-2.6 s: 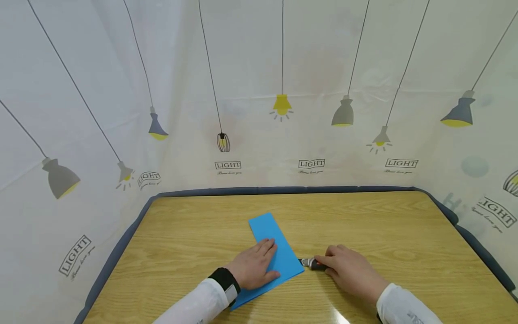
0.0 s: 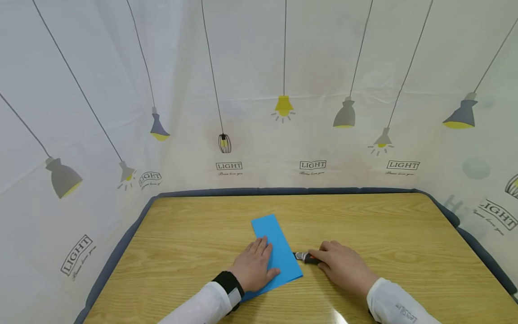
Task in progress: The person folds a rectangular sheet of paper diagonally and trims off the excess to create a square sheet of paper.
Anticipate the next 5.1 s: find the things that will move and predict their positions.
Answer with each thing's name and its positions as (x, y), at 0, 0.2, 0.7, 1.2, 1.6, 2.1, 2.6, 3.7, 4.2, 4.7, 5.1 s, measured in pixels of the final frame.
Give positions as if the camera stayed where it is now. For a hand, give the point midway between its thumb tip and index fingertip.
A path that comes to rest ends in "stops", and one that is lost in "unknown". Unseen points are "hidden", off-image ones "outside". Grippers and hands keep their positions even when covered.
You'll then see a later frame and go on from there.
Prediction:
black and orange utility knife: (320, 261) (320, 261) (325, 257) (327, 259) (323, 259) (317, 257) (318, 255) (317, 252) (313, 250) (320, 246) (321, 246)
right hand: (311, 254) (311, 254) (315, 251) (316, 252) (313, 253) (307, 251) (309, 249) (307, 246) (303, 243) (309, 239) (309, 240)

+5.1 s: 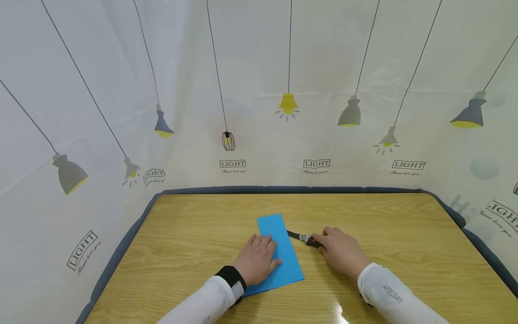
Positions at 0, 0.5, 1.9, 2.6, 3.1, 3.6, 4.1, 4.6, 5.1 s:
black and orange utility knife: (324, 245) (324, 247) (325, 246) (314, 242) (312, 240) (319, 235) (328, 235) (358, 240) (390, 249)
large blue paper sheet: (274, 261) (275, 263) hidden hidden hidden hidden (259, 291) stops
right hand: (312, 239) (312, 241) (314, 240) (304, 236) (302, 233) (309, 230) (318, 228) (347, 233) (378, 244)

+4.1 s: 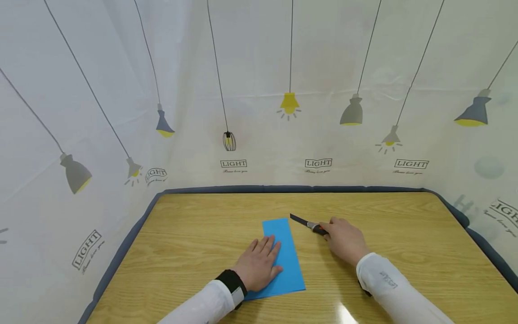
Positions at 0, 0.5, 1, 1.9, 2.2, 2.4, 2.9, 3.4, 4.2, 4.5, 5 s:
black and orange utility knife: (329, 235) (359, 240) (391, 249) stops
large blue paper sheet: (261, 290) (261, 291) (261, 291) (262, 289) (262, 288) (262, 289) (264, 290) (269, 273) (286, 270) stops
narrow blue paper strip: (283, 253) (283, 253) (283, 253) (288, 254) (289, 255) (289, 255) (290, 255) (292, 255) (333, 258) (340, 258) (342, 256)
right hand: (319, 227) (348, 233) (379, 244) (363, 235) (310, 248) (291, 254) unknown

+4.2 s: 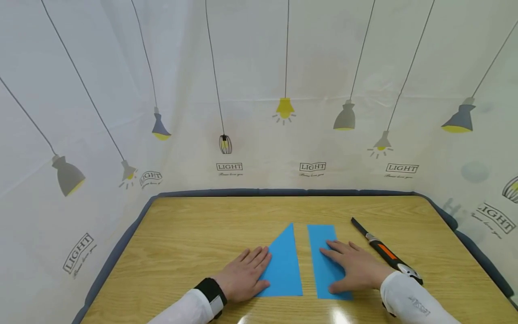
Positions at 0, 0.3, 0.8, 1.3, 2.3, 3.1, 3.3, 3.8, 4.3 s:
large blue paper sheet: (281, 272) (281, 272) (281, 272) (279, 271) (280, 260) (278, 260) (276, 257) (273, 257) (271, 260)
right hand: (321, 262) (327, 262) (299, 246) (288, 242) (293, 231) (306, 236) (309, 240) (306, 246) (303, 254)

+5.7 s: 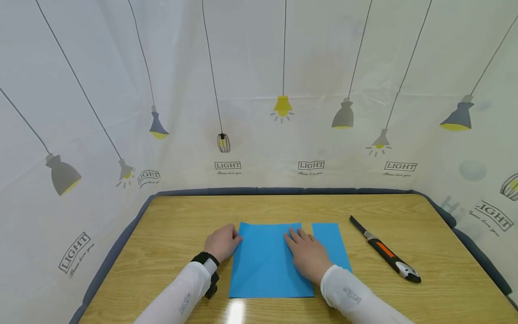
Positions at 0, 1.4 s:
left hand: (240, 235) (261, 265)

